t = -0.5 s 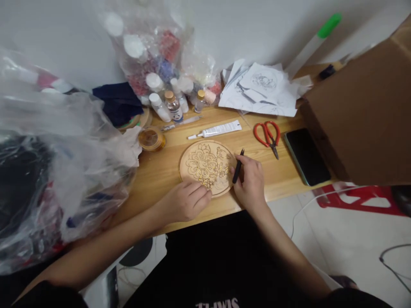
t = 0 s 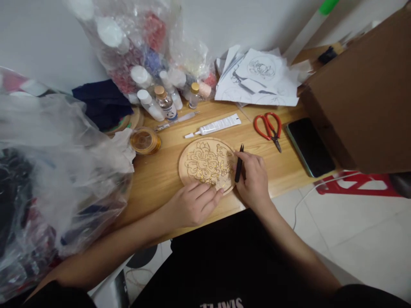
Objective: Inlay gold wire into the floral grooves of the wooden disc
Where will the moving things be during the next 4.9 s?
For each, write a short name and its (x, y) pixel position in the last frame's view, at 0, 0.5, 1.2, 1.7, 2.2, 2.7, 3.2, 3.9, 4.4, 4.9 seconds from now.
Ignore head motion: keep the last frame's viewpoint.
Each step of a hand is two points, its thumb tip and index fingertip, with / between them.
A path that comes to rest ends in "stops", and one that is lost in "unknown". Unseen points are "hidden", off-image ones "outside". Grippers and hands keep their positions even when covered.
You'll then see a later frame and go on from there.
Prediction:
black tweezers: (240, 164) (238, 167) (240, 170) (241, 169) (258, 199) (246, 193) (241, 188) stops
left hand: (215, 199)/(222, 193) (209, 192)/(220, 185) (220, 197)/(222, 192) (221, 195)/(225, 189) (220, 197)/(223, 189) (219, 197)/(222, 189) (219, 196)/(222, 188) (218, 195)/(221, 188) (218, 191)/(221, 184) (216, 189)/(222, 182)
right hand: (237, 166)/(232, 153) (235, 164)/(232, 155) (237, 165)/(232, 156) (237, 164)/(232, 155) (243, 188)/(247, 175) (235, 189)/(235, 180) (231, 188)/(228, 182) stops

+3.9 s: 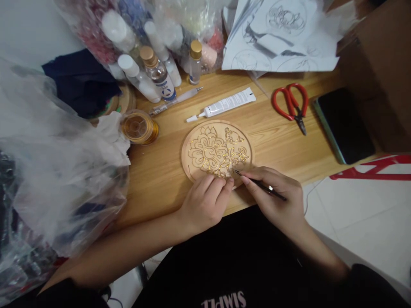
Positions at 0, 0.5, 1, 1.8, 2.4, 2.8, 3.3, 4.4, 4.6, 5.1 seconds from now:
black tweezers: (261, 185) (261, 184) (261, 184) (272, 179) (262, 180) (260, 183) (259, 182) (259, 181) (259, 181) (262, 178)
left hand: (229, 189)/(232, 180) (228, 184)/(231, 176) (225, 181)/(232, 173) (227, 184)/(231, 174) (228, 185)/(231, 174) (229, 185)/(231, 176) (228, 185)/(229, 175) (227, 180)/(229, 175) stops
right hand: (244, 180)/(239, 175) (244, 182)/(237, 175) (245, 182)/(239, 176) (250, 179)/(247, 166) (244, 178)/(239, 172) (243, 180)/(239, 175) (244, 179)/(237, 176) (244, 180)/(238, 174) (244, 179)/(237, 174) (244, 179)/(239, 172)

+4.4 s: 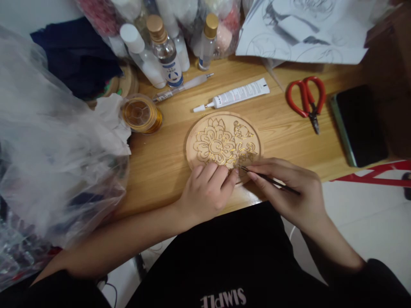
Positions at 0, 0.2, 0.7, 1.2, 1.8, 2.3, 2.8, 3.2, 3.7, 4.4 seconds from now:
black tweezers: (270, 180) (270, 180) (273, 176) (270, 176) (267, 175) (264, 170) (262, 166) (282, 180) (281, 182) (269, 188)

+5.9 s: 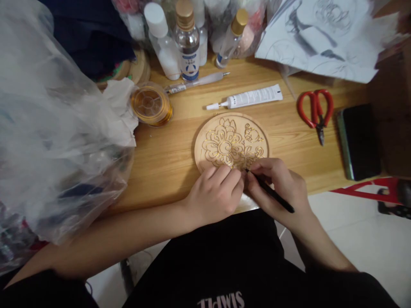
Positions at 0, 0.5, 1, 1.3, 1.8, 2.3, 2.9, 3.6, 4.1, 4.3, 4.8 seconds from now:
black tweezers: (270, 190) (272, 188) (272, 188) (270, 188) (270, 189) (271, 189) (270, 188) (285, 187) (281, 180) (282, 178) (285, 176)
left hand: (240, 182)/(238, 179) (241, 183)/(239, 180) (240, 183)/(235, 184) (240, 183)/(235, 186) (241, 183)/(236, 183) (240, 183)/(236, 183) (241, 182)/(236, 185) (240, 182)/(239, 179) (241, 179)/(244, 174) stops
right hand: (249, 177)/(251, 173) (250, 174)/(257, 169) (250, 175)/(254, 169) (248, 178)/(251, 174) (247, 177)/(254, 173) (248, 175)/(256, 172) (249, 177)/(252, 171) (256, 177)/(266, 165) (260, 182)/(261, 169) (260, 179)/(260, 169) (265, 177)/(261, 172)

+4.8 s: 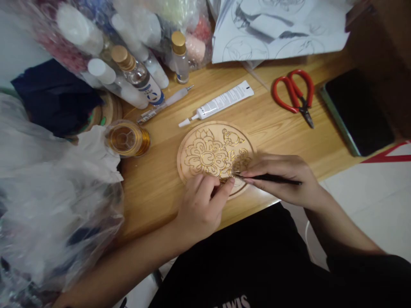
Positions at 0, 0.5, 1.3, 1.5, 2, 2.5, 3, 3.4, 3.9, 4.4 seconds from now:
black tweezers: (268, 178) (266, 178) (265, 188) (265, 189) (270, 188) (266, 188) (266, 181) (266, 179) (265, 185) (266, 188)

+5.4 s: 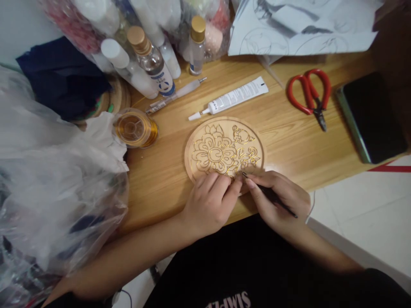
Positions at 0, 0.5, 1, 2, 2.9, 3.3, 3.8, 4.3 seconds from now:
black tweezers: (269, 194) (267, 197) (266, 197) (269, 198) (269, 195) (269, 195) (269, 195) (283, 192)
right hand: (248, 186)/(247, 181) (247, 188)/(245, 184) (246, 188)/(245, 185) (249, 186)/(249, 184) (247, 186)/(247, 183) (249, 185)/(248, 182) (247, 185)/(249, 183) (260, 181)/(263, 178)

